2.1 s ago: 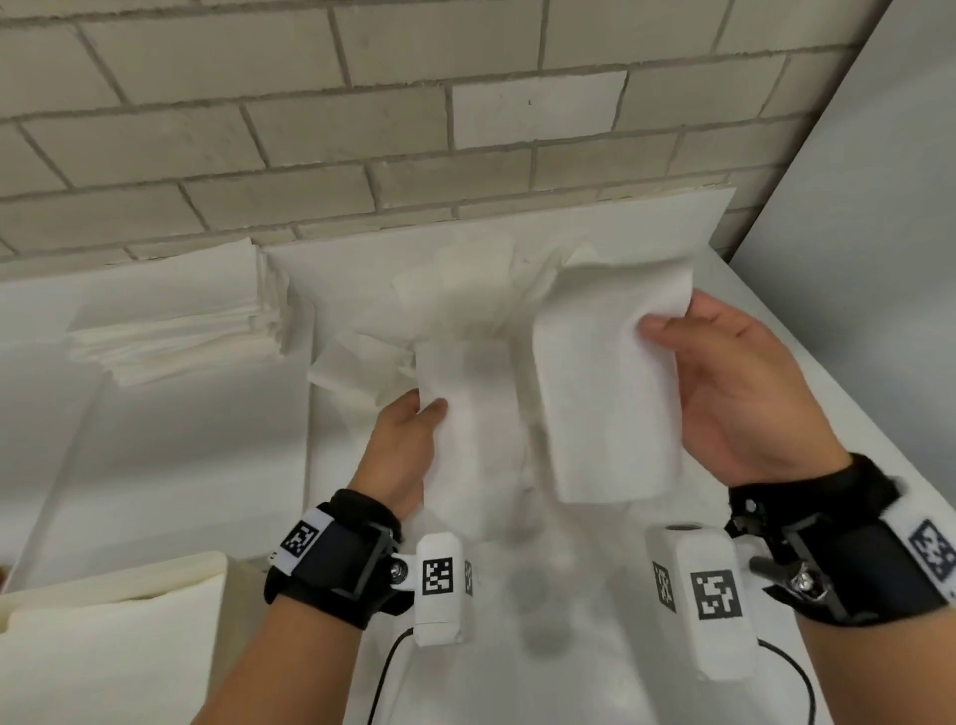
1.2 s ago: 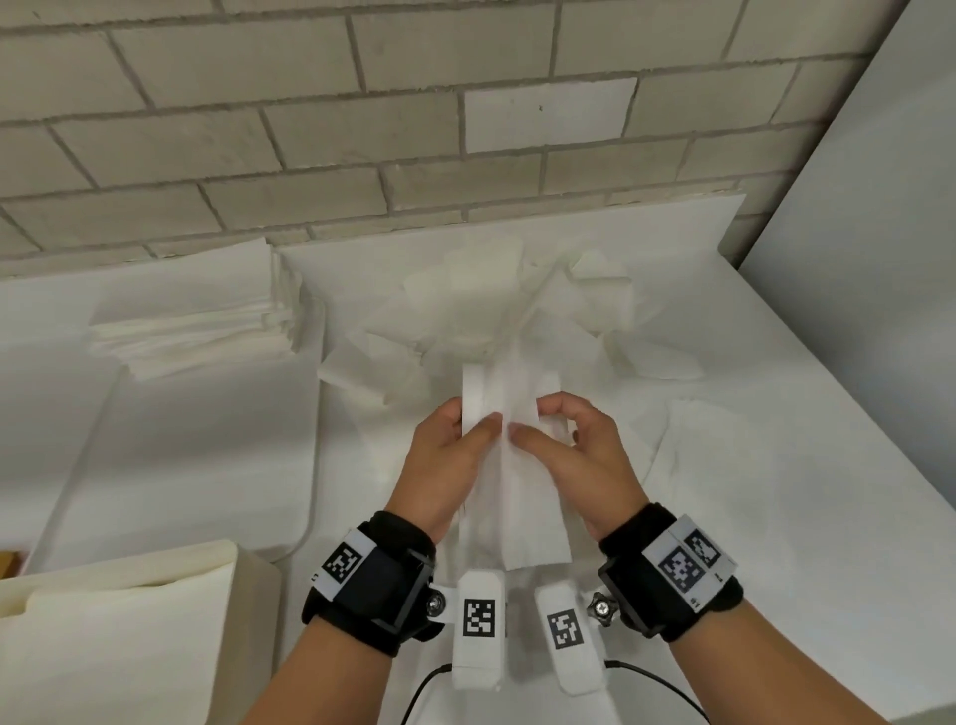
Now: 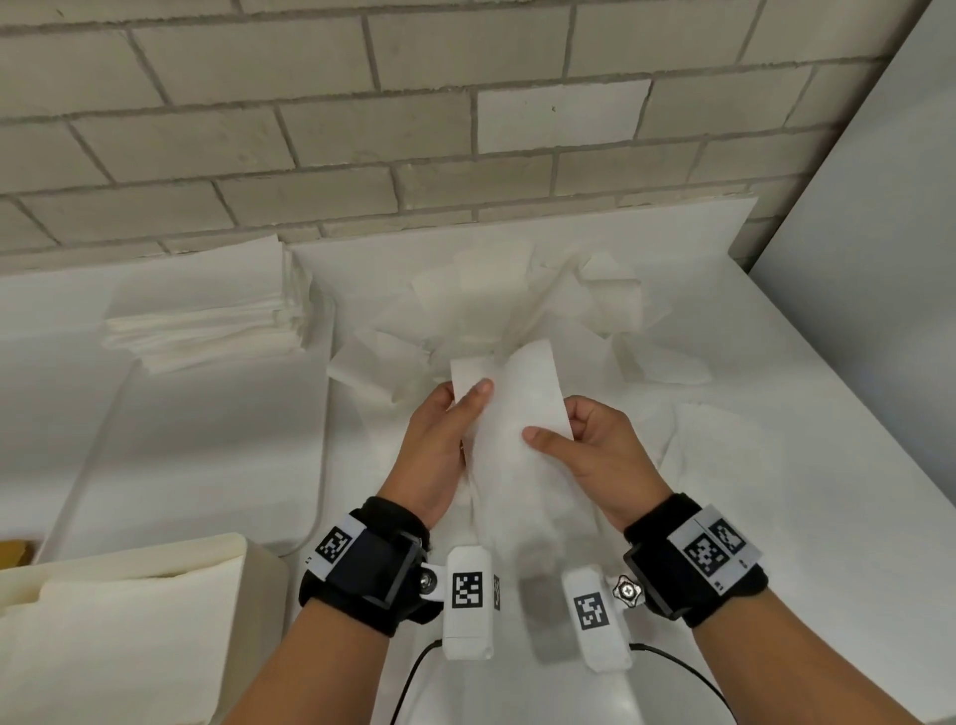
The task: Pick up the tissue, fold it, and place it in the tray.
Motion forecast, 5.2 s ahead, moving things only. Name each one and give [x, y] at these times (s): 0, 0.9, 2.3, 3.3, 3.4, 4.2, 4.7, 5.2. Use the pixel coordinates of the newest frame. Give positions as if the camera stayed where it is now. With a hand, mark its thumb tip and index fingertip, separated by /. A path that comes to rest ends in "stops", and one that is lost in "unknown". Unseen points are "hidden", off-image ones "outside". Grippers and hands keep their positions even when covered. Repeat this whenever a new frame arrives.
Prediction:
white tissue bunch: [515, 441] [529, 370] [532, 404] [520, 406] [522, 403] [522, 404] [436, 460] [55, 663]
left hand: [496, 385]/[497, 387] [537, 422]/[515, 382] [490, 422]/[452, 365] [479, 428]/[438, 368] [478, 426]/[440, 365] [446, 417]/[429, 359] [329, 459]/[340, 447] outside
right hand: [527, 432]/[535, 421] [520, 444]/[511, 418] [597, 423]/[598, 382] [583, 408]/[582, 379] [584, 404]/[580, 374] [589, 402]/[618, 390] [521, 441]/[530, 437] [166, 619]/[160, 581]

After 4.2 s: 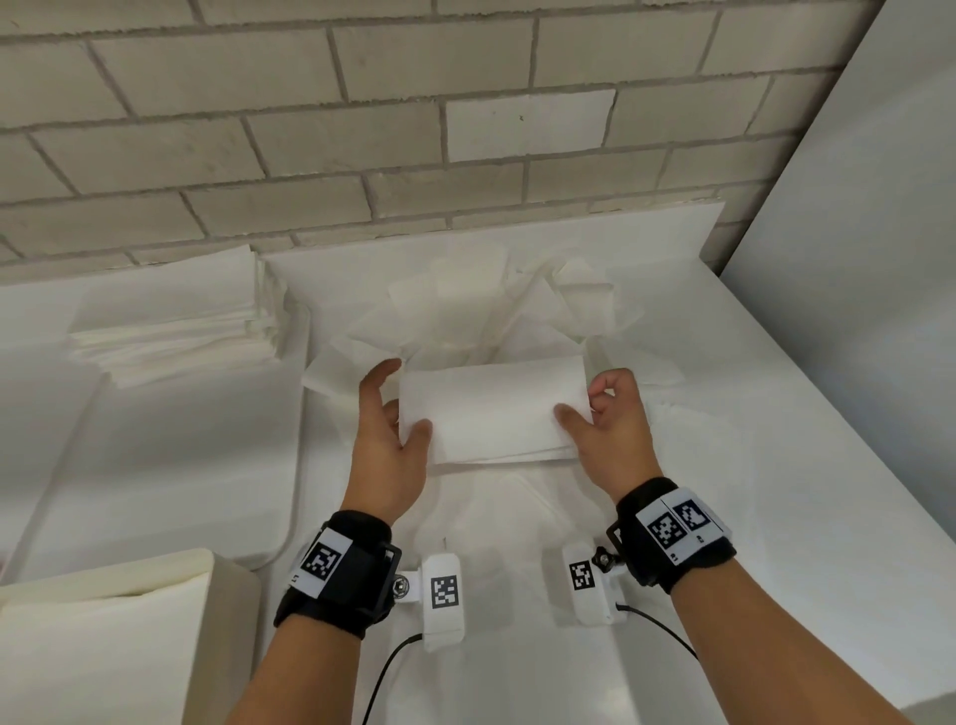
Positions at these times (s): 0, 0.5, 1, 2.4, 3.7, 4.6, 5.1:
white tissue bunch: [494, 410] [402, 468] [8, 689] hidden hidden hidden hidden
white tissue bunch: hidden hidden hidden hidden [551, 467] [619, 473] [578, 458]
left hand: [420, 425]/[401, 367] [294, 470]/[304, 458] outside [302, 496]/[304, 484] [523, 412]/[537, 409] [538, 422]/[558, 417] [550, 427]/[565, 422]
right hand: [562, 406]/[588, 393] [488, 447]/[497, 443] [125, 639]/[120, 600] [517, 455]/[512, 448] [687, 472]/[702, 467] [654, 432]/[625, 408] [602, 415]/[588, 418]

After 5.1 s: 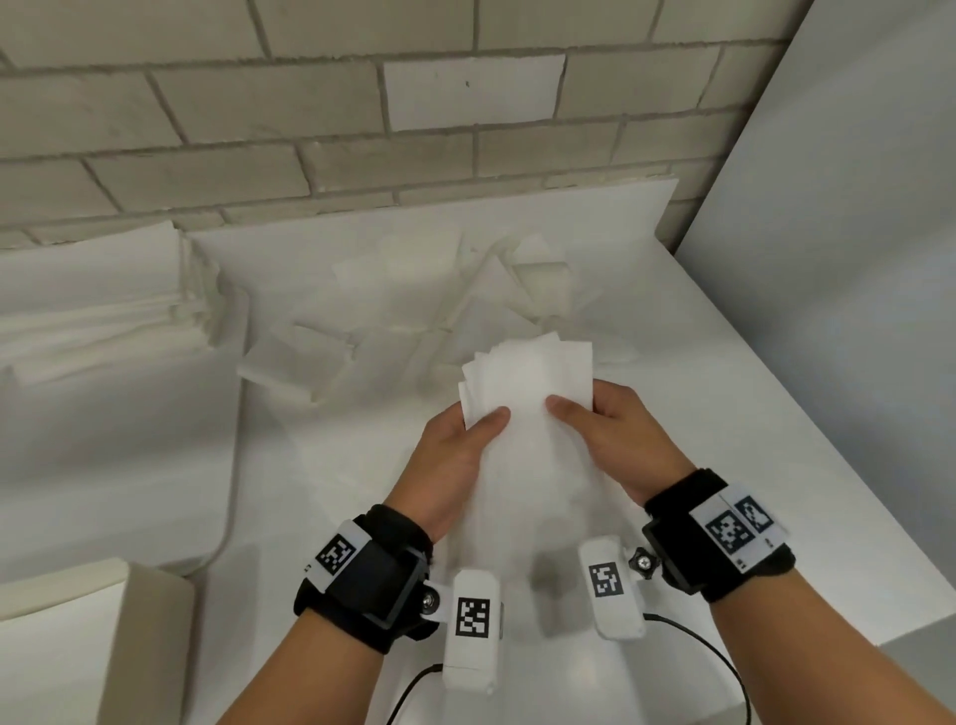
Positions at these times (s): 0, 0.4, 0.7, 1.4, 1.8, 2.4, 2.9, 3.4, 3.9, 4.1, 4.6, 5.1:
white tissue bunch: [529, 441] [525, 454] [532, 476] [542, 461] [526, 478] [545, 390] [509, 373] [485, 406] [474, 386] [469, 377] [462, 380] [450, 371]
left hand: [500, 411]/[516, 405] [468, 444]/[469, 415] [483, 454]/[475, 456] [534, 441]/[525, 433] [509, 452]/[467, 428] [514, 390]/[512, 351] [498, 370]/[483, 357] [431, 420]/[411, 384] [413, 411]/[402, 365] [403, 396]/[389, 350] [409, 408]/[372, 350] [382, 394]/[352, 340]
right hand: [552, 396]/[539, 401] [562, 400]/[547, 433] [571, 425]/[582, 447] [565, 402]/[560, 409] [568, 424]/[605, 397] [555, 434]/[552, 402] [516, 431]/[515, 421] [555, 413]/[551, 390] [529, 390]/[534, 348] [525, 366]/[519, 339] [519, 395]/[519, 344] [513, 375]/[508, 346]

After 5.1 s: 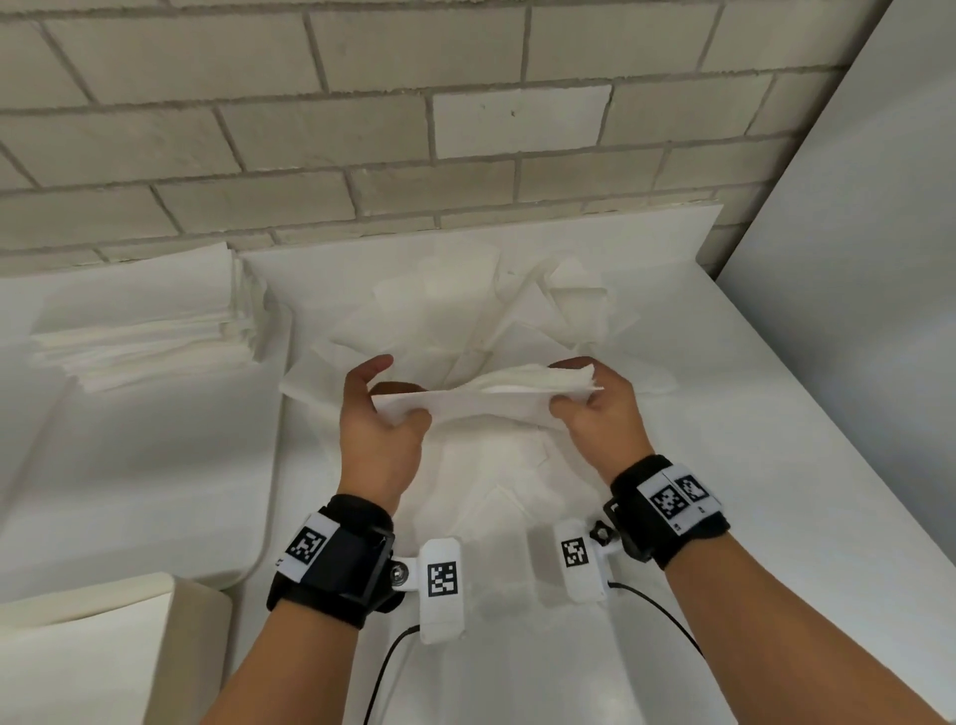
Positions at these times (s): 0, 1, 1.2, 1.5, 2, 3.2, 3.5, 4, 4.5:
white tissue bunch: [487, 398] [497, 410] [495, 411] [490, 415] [490, 390] [532, 399] [524, 370] [521, 399] [534, 422]
left hand: [419, 417]/[392, 363] [434, 374]/[430, 388] [433, 375]/[428, 393] [429, 368]/[420, 383] [434, 416]/[420, 381] [466, 340]/[429, 316] [513, 365]/[491, 339] [460, 360]/[430, 348] [453, 407]/[468, 391]
right hand: [550, 404]/[547, 375] [560, 365]/[570, 362] [554, 364]/[548, 388] [535, 375]/[542, 384] [553, 405]/[553, 383] [537, 390]/[528, 372] [532, 391]/[523, 360] [546, 439]/[548, 413] [579, 450]/[578, 401]

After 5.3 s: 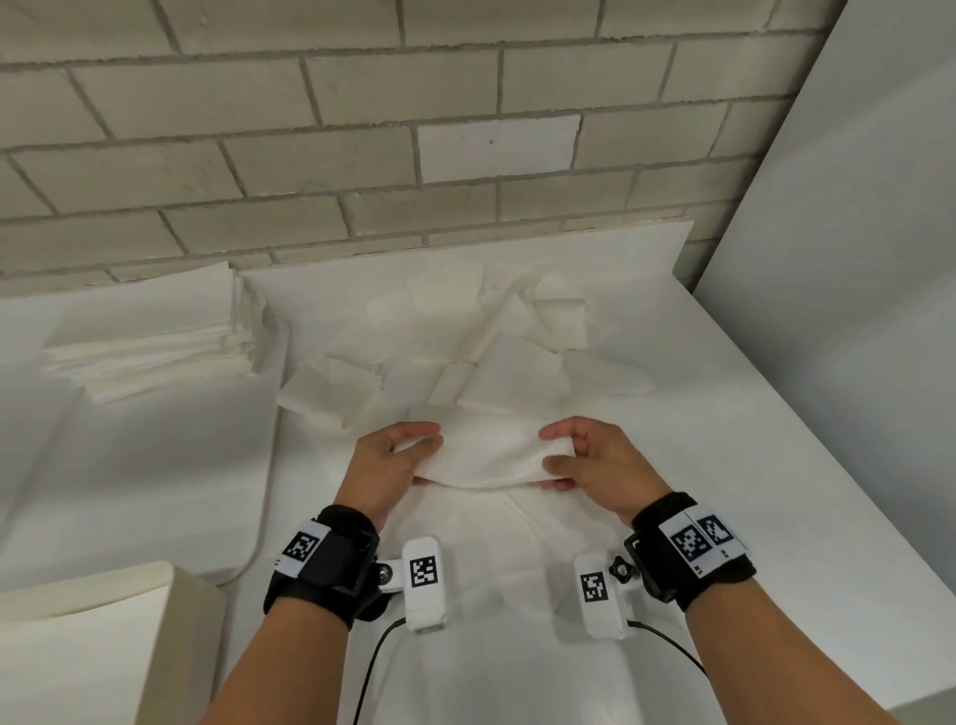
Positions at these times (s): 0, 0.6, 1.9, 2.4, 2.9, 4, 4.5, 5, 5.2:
white tissue bunch: [490, 447] [463, 414] outside hidden hidden hidden hidden hidden hidden
white tissue bunch: hidden hidden hidden hidden hidden [427, 425] [441, 399] [449, 445] [447, 447]
left hand: [438, 439]/[442, 428] [381, 407]/[382, 388] outside [256, 464]/[260, 445] [444, 422]/[377, 401] [431, 434]/[404, 410] [403, 428]/[383, 403] [402, 416]/[400, 417] [440, 430]/[424, 415]
right hand: [542, 458]/[537, 439] [537, 411]/[536, 388] [115, 667]/[121, 703] [362, 487]/[353, 477] [564, 447]/[558, 439] [518, 376]/[509, 339] [486, 364]/[526, 376] [488, 440]/[494, 455] [469, 461]/[487, 468]

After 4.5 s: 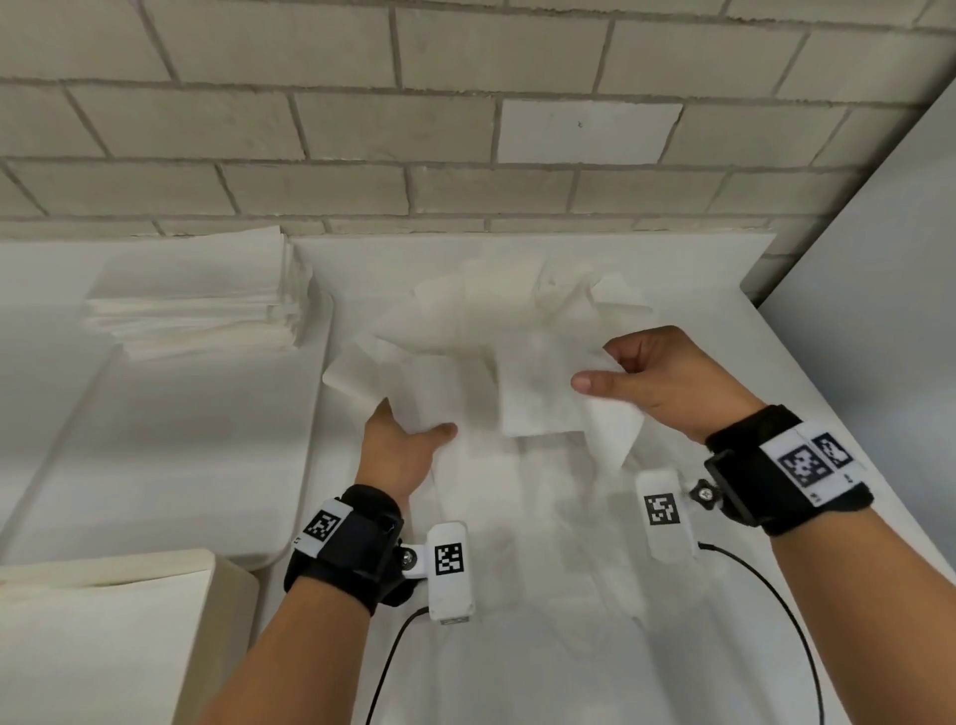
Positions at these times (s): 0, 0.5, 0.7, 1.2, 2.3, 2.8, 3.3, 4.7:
white tissue bunch: [500, 404] [497, 450] [496, 452] [485, 428] [503, 371] [512, 427] [502, 422] [188, 548]
left hand: [452, 426]/[432, 396] [452, 414]/[446, 413] [492, 434]/[473, 414] [509, 440]/[483, 399] [457, 364]/[425, 335] [449, 440]/[422, 387] [430, 428]/[400, 351] [52, 519]/[67, 504]
right hand: [569, 378]/[598, 390] [540, 450]/[544, 466] [520, 471]/[538, 480] [517, 469]/[510, 419] [581, 395]/[584, 383] [575, 435]/[577, 397] [573, 421]/[600, 399] [297, 553]/[309, 494]

